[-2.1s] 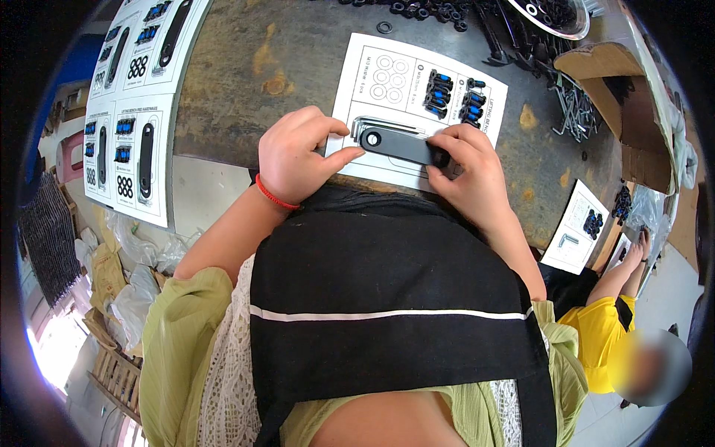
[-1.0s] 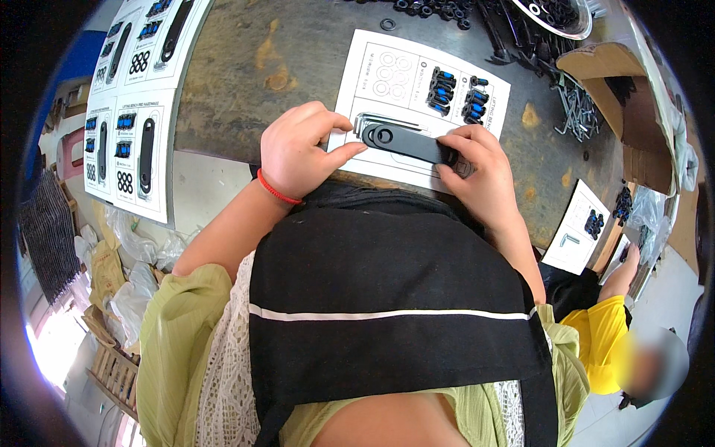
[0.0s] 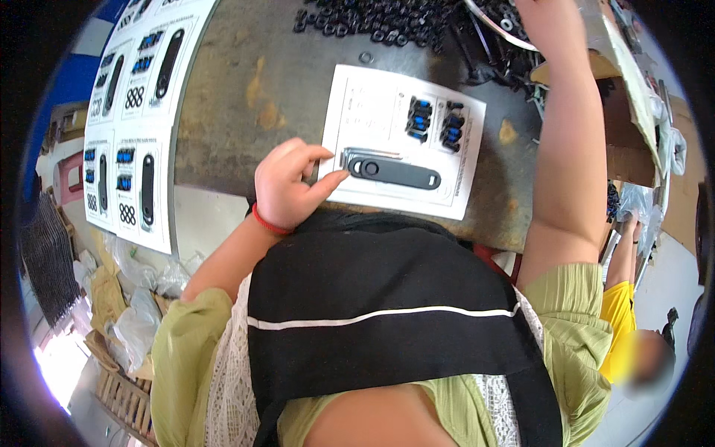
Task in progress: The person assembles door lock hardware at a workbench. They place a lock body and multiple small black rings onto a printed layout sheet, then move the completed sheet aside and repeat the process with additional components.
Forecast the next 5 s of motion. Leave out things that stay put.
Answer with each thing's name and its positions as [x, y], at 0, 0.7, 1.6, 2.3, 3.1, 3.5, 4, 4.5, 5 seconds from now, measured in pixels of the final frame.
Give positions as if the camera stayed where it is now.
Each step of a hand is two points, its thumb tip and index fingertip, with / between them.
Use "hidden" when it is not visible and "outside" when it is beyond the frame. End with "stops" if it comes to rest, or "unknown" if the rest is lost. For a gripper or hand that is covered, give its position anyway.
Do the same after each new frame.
printed layout sheet: [402, 140] [402, 140] [402, 140] [402, 140] [402, 140] [402, 140] [402, 140] [402, 141] [342, 134]
black oblong lock plates: [394, 173] [394, 173] [394, 173] [394, 173] [394, 173] [394, 173] [394, 173] [394, 173] [331, 165]
handful of small black rings: hidden hidden [375, 94] [367, 109] [368, 113] [368, 115] [371, 112] [373, 109] [307, 101]
left hand: [335, 172]/[326, 157] [335, 170]/[327, 163] [359, 101]/[351, 89] [351, 101]/[343, 92] [359, 104]/[354, 99] [359, 107]/[355, 98] [351, 156]/[360, 126] [354, 186]/[343, 125] [241, 135]/[246, 106]
right hand: outside outside [385, 90]/[379, 75] [387, 105]/[390, 96] [386, 102]/[382, 95] [389, 110]/[390, 101] [382, 163]/[386, 133] [456, 192]/[472, 160] [397, 194]/[412, 143]

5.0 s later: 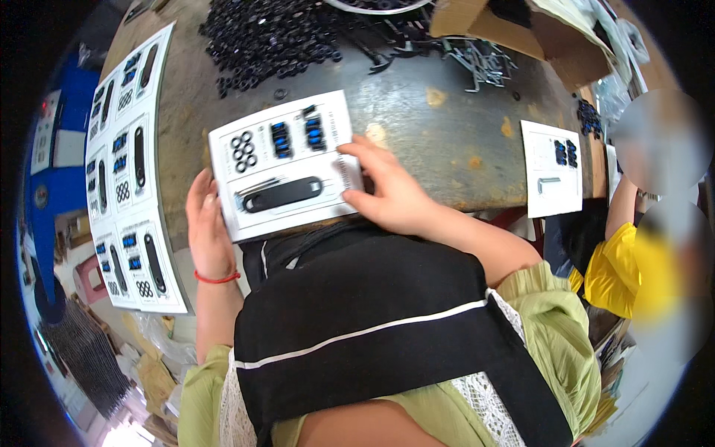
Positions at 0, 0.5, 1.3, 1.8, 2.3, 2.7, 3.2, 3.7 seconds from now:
printed layout sheet: [285, 165] [270, 171] stops
black oblong lock plates: [284, 194] [266, 201] stops
handful of small black rings: [242, 151] [225, 163] stops
printed layout sheet: [552, 168] [552, 168] [497, 155] [418, 138] stops
black oblong lock plates: hidden hidden hidden hidden hidden hidden [449, 89] [349, 135]
left hand: [204, 196]/[205, 173] [190, 190]/[178, 173] [305, 145]/[281, 95] [301, 152]/[275, 101] [270, 158]/[240, 116] [267, 152]/[235, 114] [383, 126]/[381, 93] [315, 165]/[315, 163]
right hand: [346, 197]/[343, 147] [486, 126]/[500, 105] [539, 176]/[551, 163] [470, 178]/[484, 150] [496, 23]/[501, 14] [494, 3]/outside [490, 68]/[485, 67] [433, 84]/[413, 86]

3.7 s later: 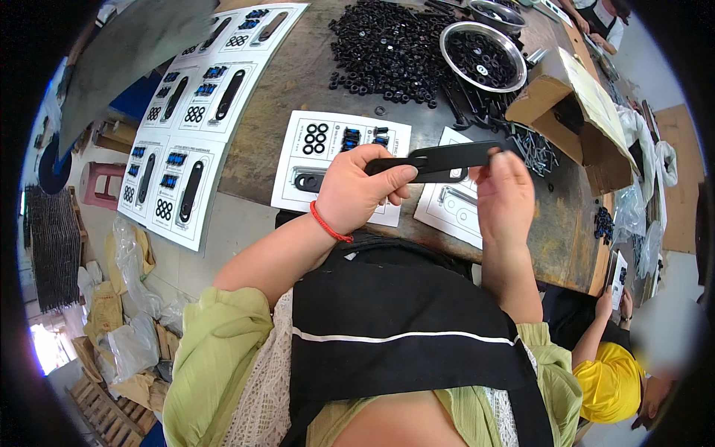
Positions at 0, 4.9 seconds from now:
black oblong lock plates: [438, 161] [465, 215]
right hand: [506, 151]/[493, 148] [476, 226]/[487, 208]

